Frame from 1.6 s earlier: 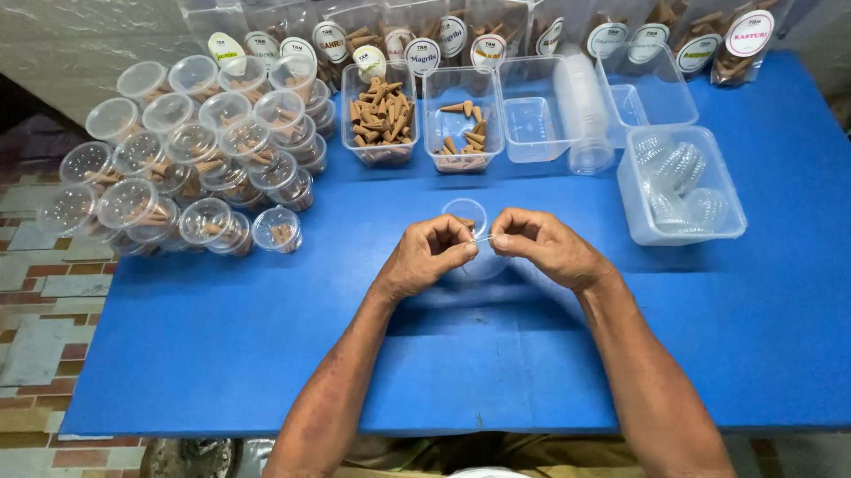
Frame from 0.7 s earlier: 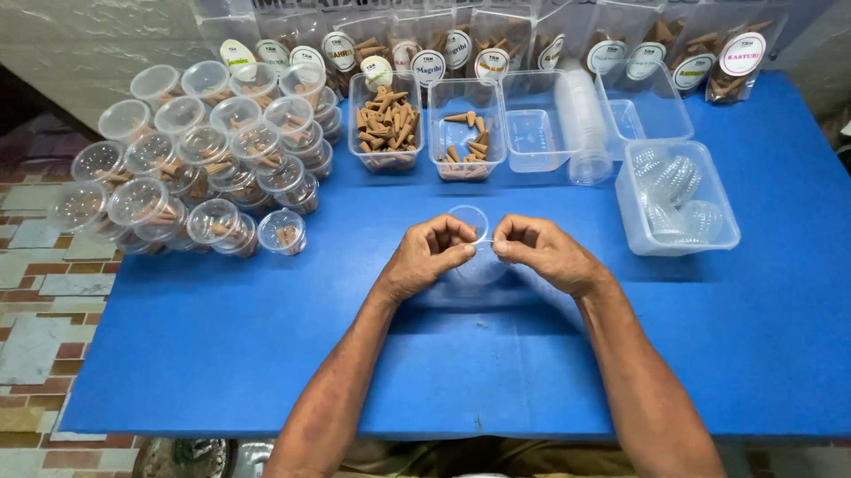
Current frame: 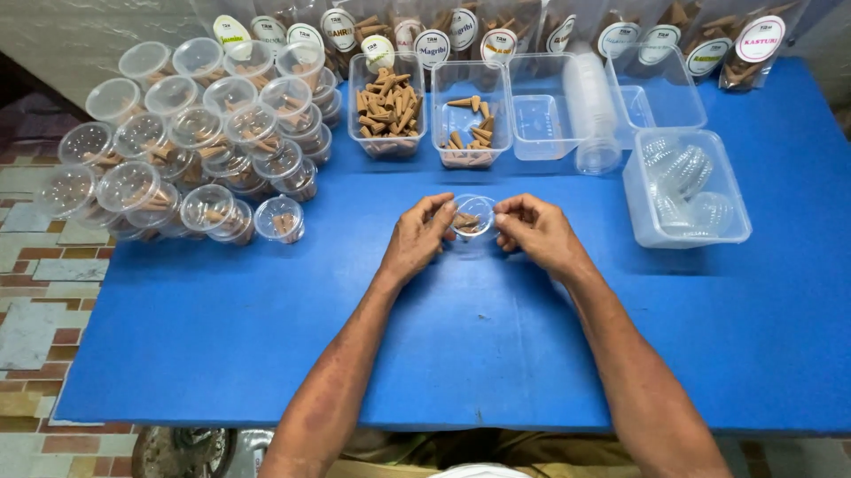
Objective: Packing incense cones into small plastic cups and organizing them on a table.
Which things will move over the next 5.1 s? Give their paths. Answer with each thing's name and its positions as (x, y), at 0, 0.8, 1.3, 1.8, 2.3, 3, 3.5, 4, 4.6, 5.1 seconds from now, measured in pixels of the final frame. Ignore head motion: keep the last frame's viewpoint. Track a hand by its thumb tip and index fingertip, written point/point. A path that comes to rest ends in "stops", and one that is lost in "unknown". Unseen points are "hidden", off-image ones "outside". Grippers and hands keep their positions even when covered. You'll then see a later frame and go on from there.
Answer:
clear round plastic lid: (472, 212) (491, 199) (474, 212) (496, 196) (478, 214) (475, 212) stops
left hand: (455, 205)/(452, 197) (459, 207)/(456, 199) (463, 212)/(464, 218) (445, 198)/(441, 188) (474, 218)/(461, 200) (475, 218)/(464, 202) (475, 217)/(462, 193) (474, 218)/(467, 201) (462, 211)/(457, 196) (461, 210)/(461, 198)
right hand: (497, 220)/(496, 210) (508, 209)/(511, 198) (490, 226)/(485, 222) (508, 208)/(514, 191) (493, 220)/(501, 201) (490, 213)/(495, 205) (490, 212)/(491, 187) (488, 210)/(478, 193) (487, 214)/(480, 200) (486, 218)/(483, 202)

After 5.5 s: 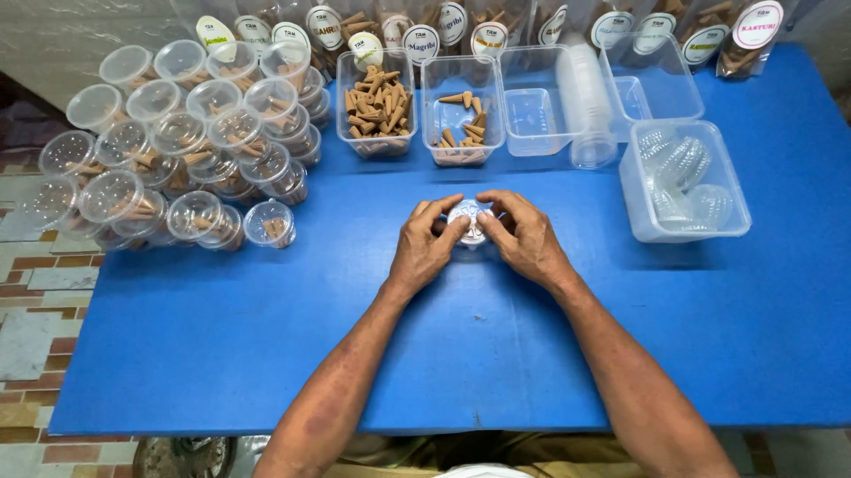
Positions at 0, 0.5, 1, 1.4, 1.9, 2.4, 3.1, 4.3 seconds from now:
clear plastic cup with incense cones: (468, 226) (468, 225) (471, 217) (472, 217) (473, 219) (463, 218) (459, 215) (164, 208)
clear round plastic lid: (468, 219) (468, 220) (471, 213) (472, 212) (472, 215) (462, 214) (459, 211) (156, 199)
left hand: (467, 220)/(461, 195) (480, 244)/(462, 195) (478, 234)/(461, 190) (478, 240)/(465, 194) (471, 243)/(466, 190) (477, 246)/(448, 190) (469, 244)/(440, 205) (197, 205)/(135, 225)
right hand: (479, 217)/(477, 197) (486, 211)/(478, 199) (495, 203)/(488, 187) (490, 207)/(486, 191) (475, 244)/(476, 196) (484, 232)/(481, 187) (477, 227)/(476, 201) (433, 269)/(426, 252)

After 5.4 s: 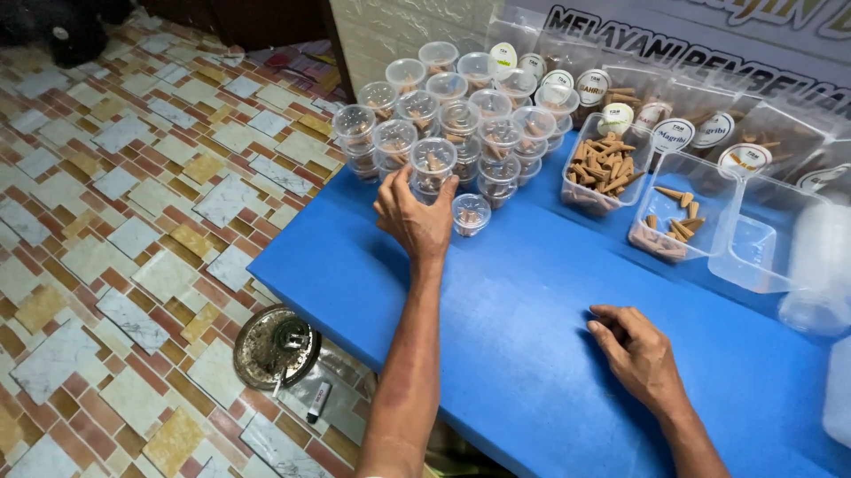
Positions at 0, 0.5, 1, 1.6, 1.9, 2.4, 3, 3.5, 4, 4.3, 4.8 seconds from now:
small clear plastic cup: hidden hidden hidden hidden hidden (811, 311) (811, 313) (810, 329) (689, 302) (646, 304) (632, 301)
left hand: (457, 182)/(412, 169) (495, 203)/(476, 191) (632, 327)/(644, 311) (623, 331)/(625, 316) (618, 328)/(621, 315) (618, 326)/(622, 316) (618, 325)/(622, 315) (618, 326)/(622, 315) (634, 332)/(654, 281) (630, 328)/(647, 267) (623, 332)/(629, 276)
right hand: (592, 328)/(592, 311) (600, 316)/(598, 307) (667, 315)/(671, 316) (644, 322)/(655, 324) (644, 318)/(654, 323) (763, 303)/(795, 303) (779, 308)/(794, 326) (779, 329)/(783, 331) (681, 318)/(685, 326) (639, 320)/(649, 317) (633, 325)/(667, 288)

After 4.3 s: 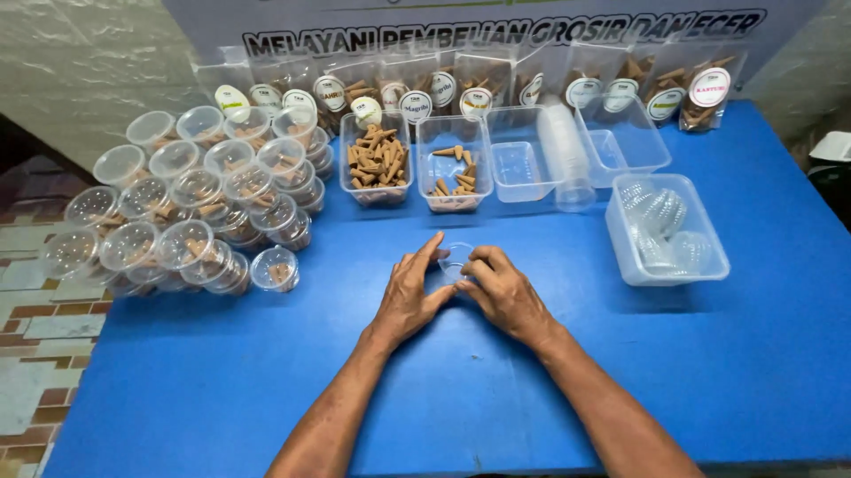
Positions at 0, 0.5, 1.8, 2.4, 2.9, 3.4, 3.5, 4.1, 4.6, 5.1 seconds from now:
small clear plastic cup: (457, 264) (450, 266) (443, 268) (444, 267) (443, 264) (443, 264) (444, 264) (439, 260) stops
left hand: (458, 291)/(441, 234) (458, 295)/(439, 245) (452, 294)/(437, 247) (451, 294)/(438, 247) (454, 293)/(438, 244) (454, 291)/(434, 243) (453, 292)/(435, 243) (451, 287)/(425, 238) (448, 278)/(426, 232) (445, 284)/(425, 228)
right hand: (459, 281)/(465, 274) (460, 286)/(467, 240) (460, 182)/(465, 172) (463, 182)/(461, 173) (448, 243)/(444, 230) (449, 257)/(450, 254) (455, 247)/(457, 242) (458, 249)/(456, 242) (460, 251)/(457, 240) (449, 253)/(445, 252)

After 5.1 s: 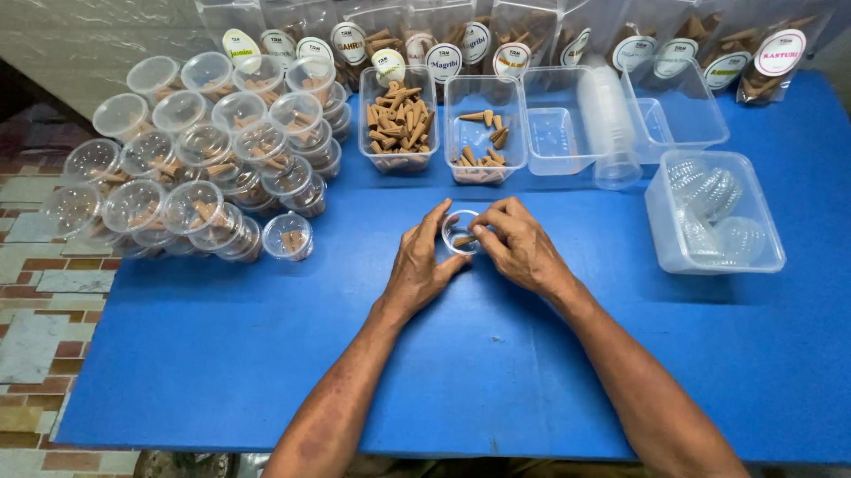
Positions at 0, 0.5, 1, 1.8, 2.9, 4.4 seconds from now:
brown incense cone: (472, 117) (472, 117) (472, 117) hidden hidden (462, 237)
left hand: (469, 260)/(451, 199) (480, 270)/(451, 207) (478, 266)/(456, 229) (475, 266)/(455, 230) (480, 265)/(457, 233) (470, 260)/(450, 226)
right hand: (476, 227)/(471, 226) (467, 230)/(476, 244) (502, 151)/(504, 141) (480, 121)/(480, 123) (465, 239)/(466, 237) (486, 147)/(485, 137)

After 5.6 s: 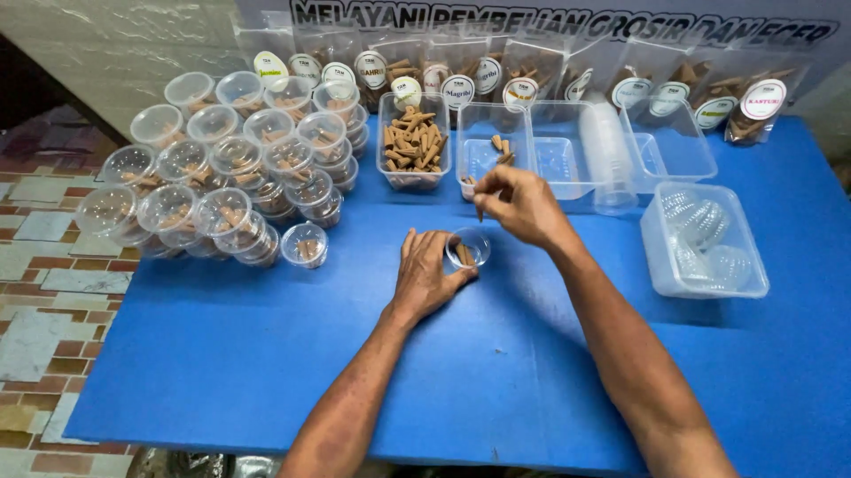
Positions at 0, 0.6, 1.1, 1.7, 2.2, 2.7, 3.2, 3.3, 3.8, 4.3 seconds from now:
small clear plastic cup: (467, 250) (467, 249) (466, 243) (461, 246) (461, 248) (463, 248) (467, 248) (467, 249) (470, 253) (481, 264)
brown incense cone: (461, 254) (461, 254) (464, 250) (457, 251) (456, 251) (459, 252) (463, 253) (464, 254) (468, 260) (476, 270)
brown incense cone: (468, 255) (470, 251) (472, 249) (466, 250) (465, 251) (467, 251) (471, 252) (472, 253) (476, 257) (484, 272)
brown incense cone: (480, 210) (476, 234) (477, 243) (462, 246) (461, 246) (463, 246) (468, 248) (470, 249) (474, 253) (483, 265)
brown incense cone: hidden hidden hidden hidden hidden hidden (475, 210) (472, 233) (463, 252) (475, 258)
left hand: (477, 275)/(458, 242) (475, 275)/(458, 243) (470, 276)/(452, 221) (473, 273)/(452, 232) (471, 273)/(452, 232) (473, 274)/(454, 231) (477, 276)/(457, 233) (476, 276)/(459, 236) (477, 279)/(463, 239) (482, 289)/(474, 231)
right hand: (474, 205)/(472, 196) (475, 229)/(473, 223) (482, 233)/(492, 241) (491, 155)/(495, 148) (497, 141)/(496, 138) (494, 148)/(487, 146) (474, 204)/(479, 195) (476, 228)/(480, 220) (485, 235)/(484, 233) (502, 255)/(498, 260)

